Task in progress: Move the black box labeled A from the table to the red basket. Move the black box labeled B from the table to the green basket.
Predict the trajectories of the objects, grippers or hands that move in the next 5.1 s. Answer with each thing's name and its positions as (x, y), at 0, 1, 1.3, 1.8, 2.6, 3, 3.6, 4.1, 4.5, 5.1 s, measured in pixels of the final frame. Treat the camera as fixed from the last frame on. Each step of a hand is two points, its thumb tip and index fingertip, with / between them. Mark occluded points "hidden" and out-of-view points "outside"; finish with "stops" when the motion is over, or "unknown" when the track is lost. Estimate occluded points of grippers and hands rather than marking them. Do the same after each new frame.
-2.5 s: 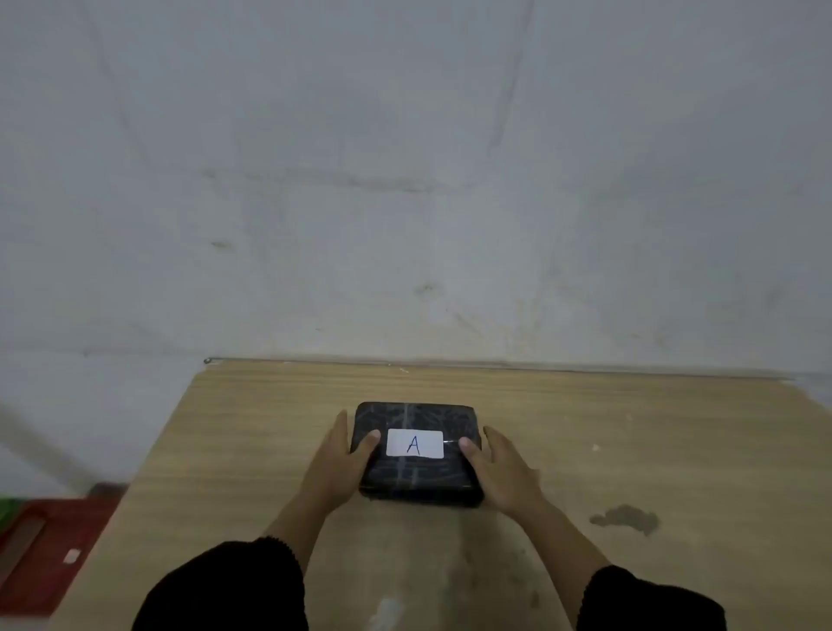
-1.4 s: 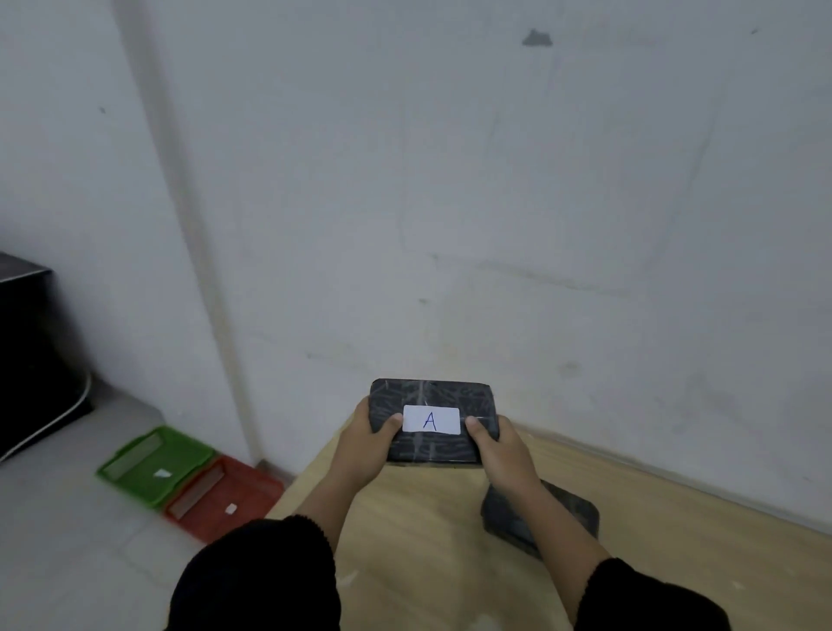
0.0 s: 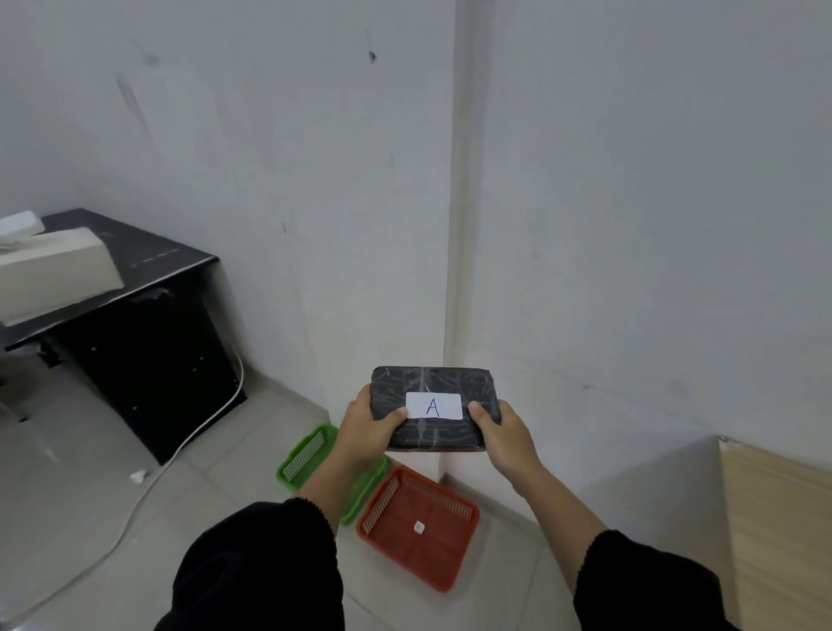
black box labeled A: (434, 407) (415, 386) (416, 432) (419, 493) (418, 504) (410, 500) stops
left hand: (406, 410)/(391, 389) (390, 381)/(392, 367) (394, 426)/(399, 413) (396, 477)/(397, 468) (390, 484)/(392, 471) (391, 484)/(392, 470) (398, 472)/(399, 460) (422, 343)/(425, 334) (492, 276)/(498, 264) outside
right hand: (472, 400)/(473, 405) (434, 392)/(442, 399) (433, 437)/(436, 443) (432, 498)/(437, 499) (431, 510)/(434, 513) (423, 505)/(426, 508) (428, 486)/(428, 495) (462, 353)/(490, 359) (549, 289)/(596, 293) outside

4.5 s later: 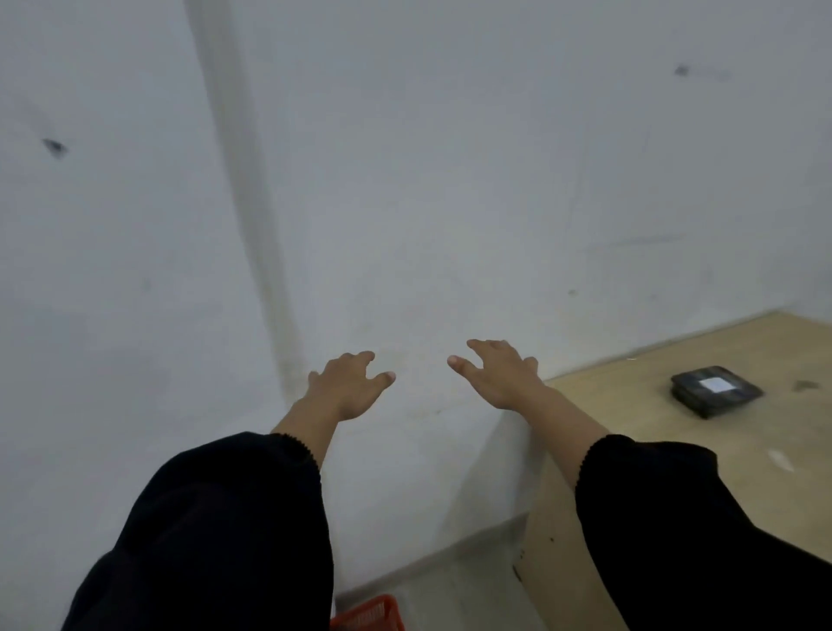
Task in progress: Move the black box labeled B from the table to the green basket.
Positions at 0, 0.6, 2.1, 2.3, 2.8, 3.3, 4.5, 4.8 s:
black box labeled B: (716, 389) (716, 389) (716, 389) (716, 389) (712, 385) (743, 352) (556, 534) (363, 565)
left hand: (391, 370)/(370, 354) (754, 393)/(703, 367) (716, 364)/(677, 357) (700, 375)/(663, 370) (697, 384)/(678, 386) (729, 356)/(702, 350) (533, 579)/(488, 575) (322, 621)/(281, 622)
right hand: (451, 356)/(469, 340) (831, 379)/(828, 360) (753, 342)/(740, 338) (734, 359)/(722, 355) (722, 373)/(716, 380) (742, 343)/(734, 340) (552, 493)/(534, 475) (374, 519)/(366, 499)

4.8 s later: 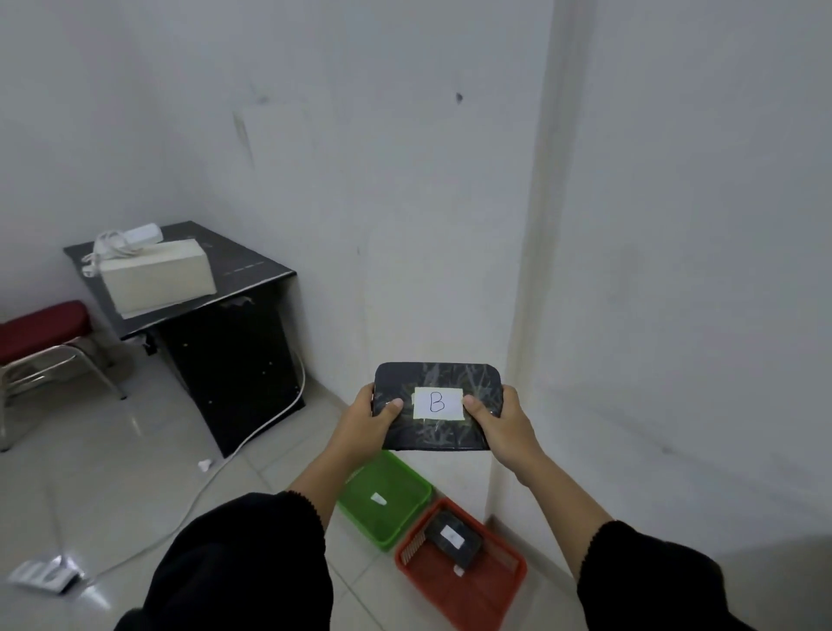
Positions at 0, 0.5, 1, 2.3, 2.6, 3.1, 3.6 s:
black box labeled B: (438, 405) (367, 351) (334, 338) (375, 442) (384, 474) (383, 478) (376, 471)
left hand: (399, 399)/(391, 387) (343, 347)/(342, 343) (318, 334)/(323, 328) (355, 426)/(360, 421) (360, 450)/(362, 442) stops
right hand: (466, 393)/(482, 391) (391, 347)/(407, 350) (355, 339)/(372, 345) (385, 443)/(399, 450) (392, 476)/(405, 485) (391, 481)/(400, 488) (384, 475)/(392, 482)

